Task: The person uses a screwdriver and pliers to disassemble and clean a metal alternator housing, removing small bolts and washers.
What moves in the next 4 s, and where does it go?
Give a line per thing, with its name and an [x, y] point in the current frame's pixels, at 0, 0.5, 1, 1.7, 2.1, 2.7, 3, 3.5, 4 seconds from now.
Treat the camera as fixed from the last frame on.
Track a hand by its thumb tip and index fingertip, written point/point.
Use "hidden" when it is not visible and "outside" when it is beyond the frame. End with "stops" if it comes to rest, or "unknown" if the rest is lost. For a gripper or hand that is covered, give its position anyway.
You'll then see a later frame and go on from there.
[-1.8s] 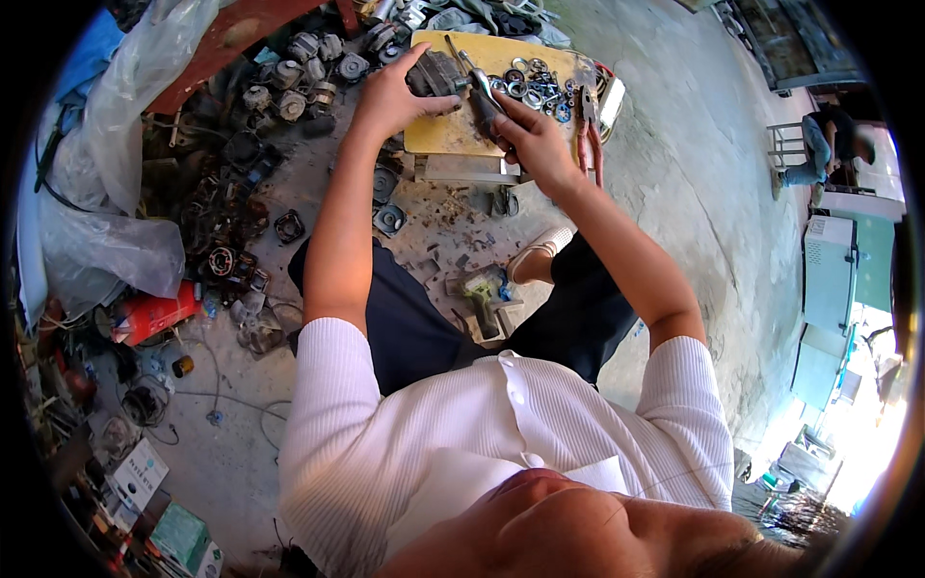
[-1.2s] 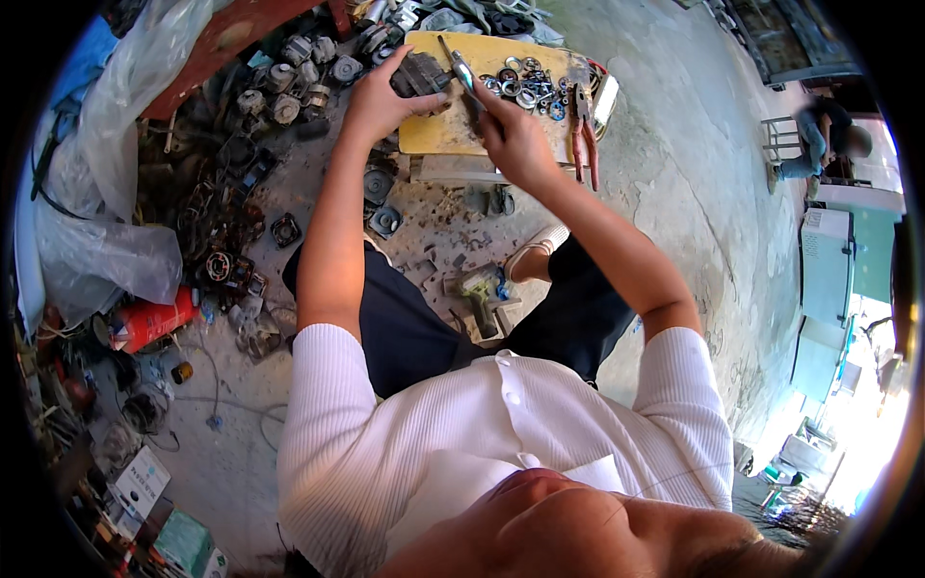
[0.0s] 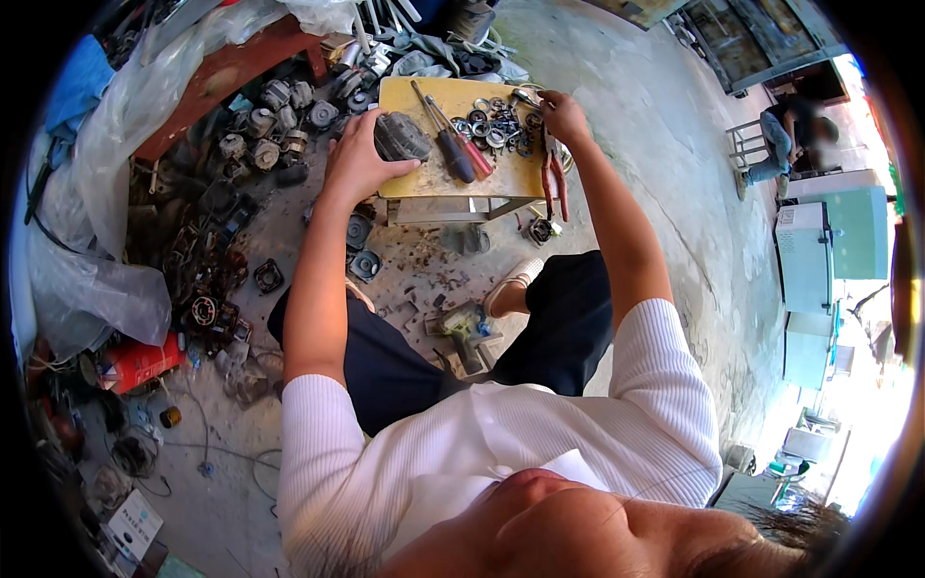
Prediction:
gray metal alternator housing: [400, 139] [401, 134] [380, 151] [379, 153] [378, 152] [381, 144] [403, 139] [415, 132] [432, 131]
ratchet wrench with black grip: [541, 105] [578, 94] stops
red-handled nut driver: [462, 139] [462, 139] [454, 141] [516, 51] [512, 92] [509, 93] [504, 107] stops
left hand: [410, 163]/[379, 110] [412, 162]/[376, 108] [387, 180]/[357, 121] [381, 185]/[360, 126] [380, 185]/[359, 126] [384, 176]/[363, 117] [399, 168]/[392, 90] [415, 160]/[406, 73] [428, 158]/[407, 73]
right hand: [542, 104]/[539, 95] [483, 150]/[489, 147] [469, 172]/[486, 163] [520, 84]/[525, 60] [521, 104]/[523, 93] [555, 91]/[540, 103] [553, 96]/[539, 111] [556, 102]/[536, 114] [548, 101]/[529, 114]

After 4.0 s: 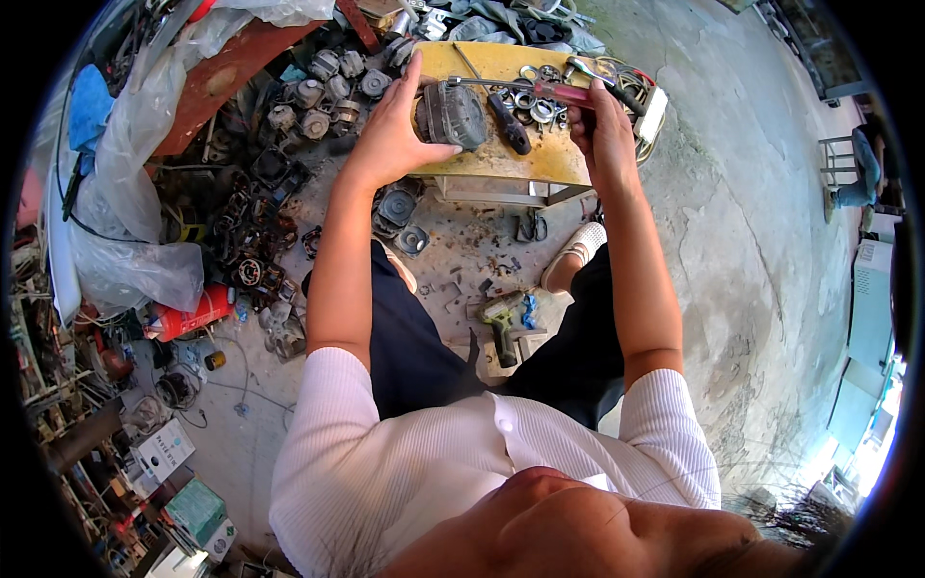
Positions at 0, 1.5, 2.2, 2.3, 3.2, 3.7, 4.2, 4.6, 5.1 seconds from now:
gray metal alternator housing: [452, 116] [468, 122] [453, 131] [445, 131] [429, 137] stops
red-handled nut driver: [532, 88] [559, 95] [541, 100] [530, 98] [518, 94] stops
left hand: [450, 146]/[418, 49] [473, 158]/[454, 85] [458, 164]/[445, 94] [450, 164]/[433, 95] [433, 173]/[406, 101] [433, 171]/[406, 100] stops
right hand: [599, 81]/[576, 96] [621, 98]/[616, 88] [600, 99]/[595, 92] [591, 98]/[584, 90] [583, 92]/[577, 77] [584, 94]/[582, 79] stops

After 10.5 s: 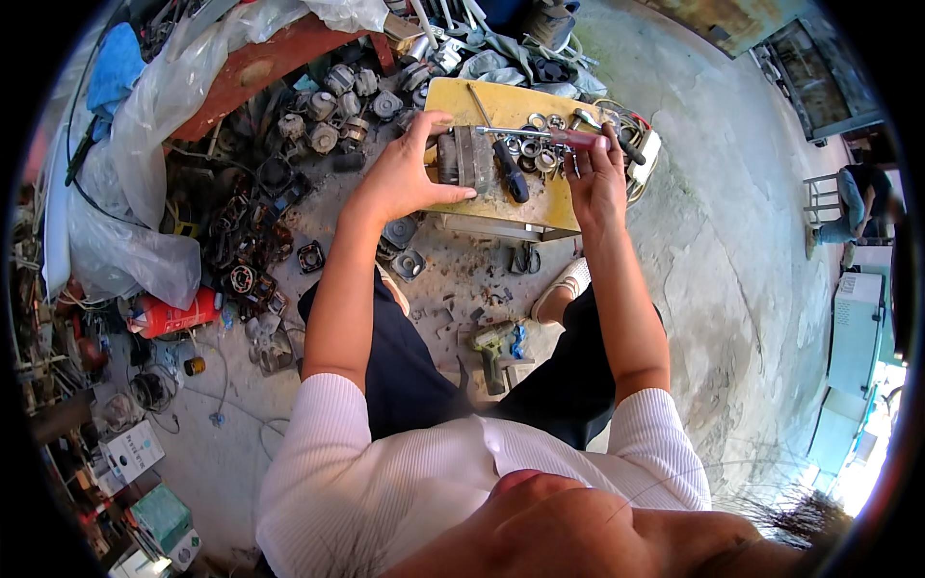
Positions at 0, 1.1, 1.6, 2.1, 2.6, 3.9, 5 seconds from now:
red-handled nut driver: [546, 134] [540, 135] [545, 135] [546, 136] [537, 135] [561, 127] [490, 162]
right hand: [602, 138]/[600, 127] [598, 139]/[597, 126] [598, 139]/[600, 124] [599, 138]/[598, 126] [587, 136]/[590, 125] [607, 130]/[612, 121] [491, 132]/[491, 130]

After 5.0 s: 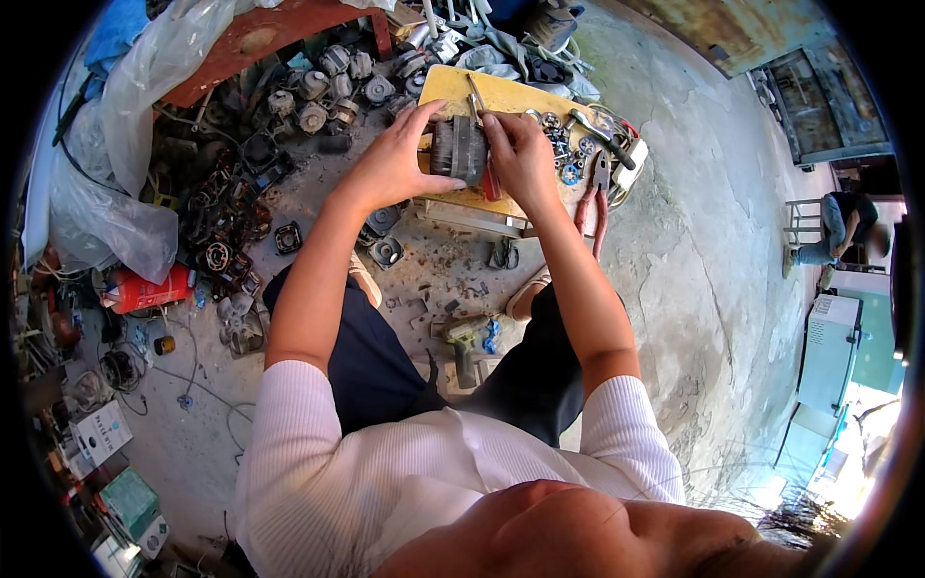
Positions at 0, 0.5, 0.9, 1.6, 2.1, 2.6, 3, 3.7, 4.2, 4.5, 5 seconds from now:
gray metal alternator housing: [458, 150] [461, 153] [462, 153] [459, 154] [458, 154] [458, 154] [457, 154] [458, 156] [461, 154] [476, 162] [475, 170]
long metal bolt: hidden [481, 122] [480, 123] [476, 122] [475, 122] [475, 124] [474, 124] [476, 124] [489, 129] [505, 136] [540, 149]
left hand: [456, 181]/[444, 107] [459, 183]/[455, 115] [459, 186]/[454, 113] [457, 184]/[449, 113] [455, 185]/[446, 113] [453, 187]/[447, 115] [453, 188]/[447, 113] [451, 188]/[447, 117] [445, 182]/[454, 120] [464, 189]/[479, 128] [465, 190]/[475, 126]
right hand: [487, 123]/[487, 121] [488, 121]/[486, 127] [487, 122]/[485, 126] [483, 121]/[479, 126] [481, 122]/[481, 127] [481, 127]/[478, 126] [480, 128]/[477, 126] [483, 128]/[481, 128] [499, 133]/[496, 130] [512, 144]/[508, 143] [510, 142]/[504, 137]

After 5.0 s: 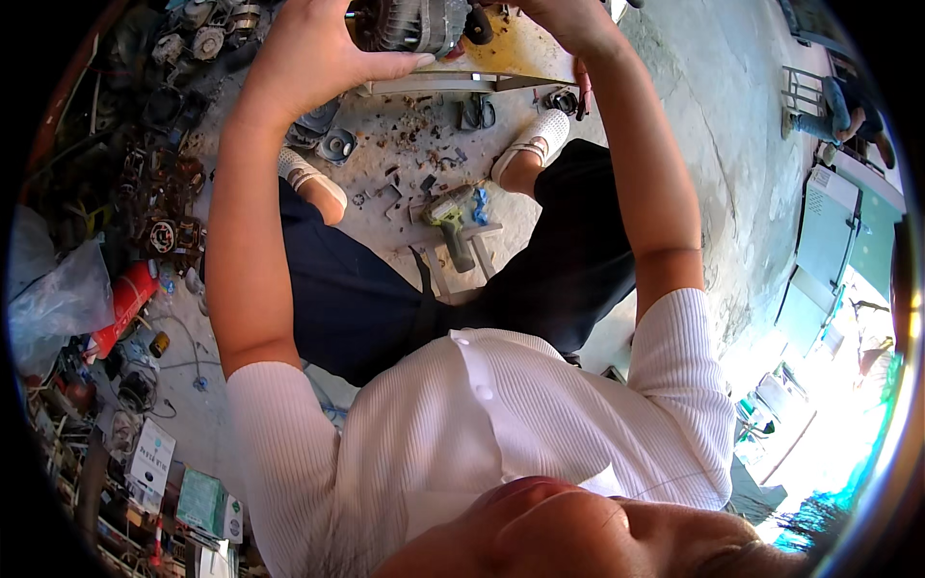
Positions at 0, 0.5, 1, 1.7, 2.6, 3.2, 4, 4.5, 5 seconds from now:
gray metal alternator housing: [415, 22] [413, 2] [413, 11] [417, 15] [387, 31] [360, 44] [372, 35] [401, 19] [412, 18]
long metal bolt: outside outside hidden hidden [579, 1] [579, 1] [579, 1] [579, 1] hidden
round black motor part: [561, 103] [561, 103] [561, 103] [561, 103] [561, 103] [562, 100] [555, 111] [535, 125] [530, 119]
left hand: [405, 53]/outside [412, 42]/outside [417, 55]/outside [419, 59]/outside [376, 82]/outside [377, 95]/outside [374, 85]/outside [395, 65]/outside [405, 66]/outside
right hand: outside outside outside outside [566, 112]/[582, 97] [547, 120]/[550, 95] [529, 121]/[543, 103] [515, 131]/[529, 109] [514, 124]/[533, 110]

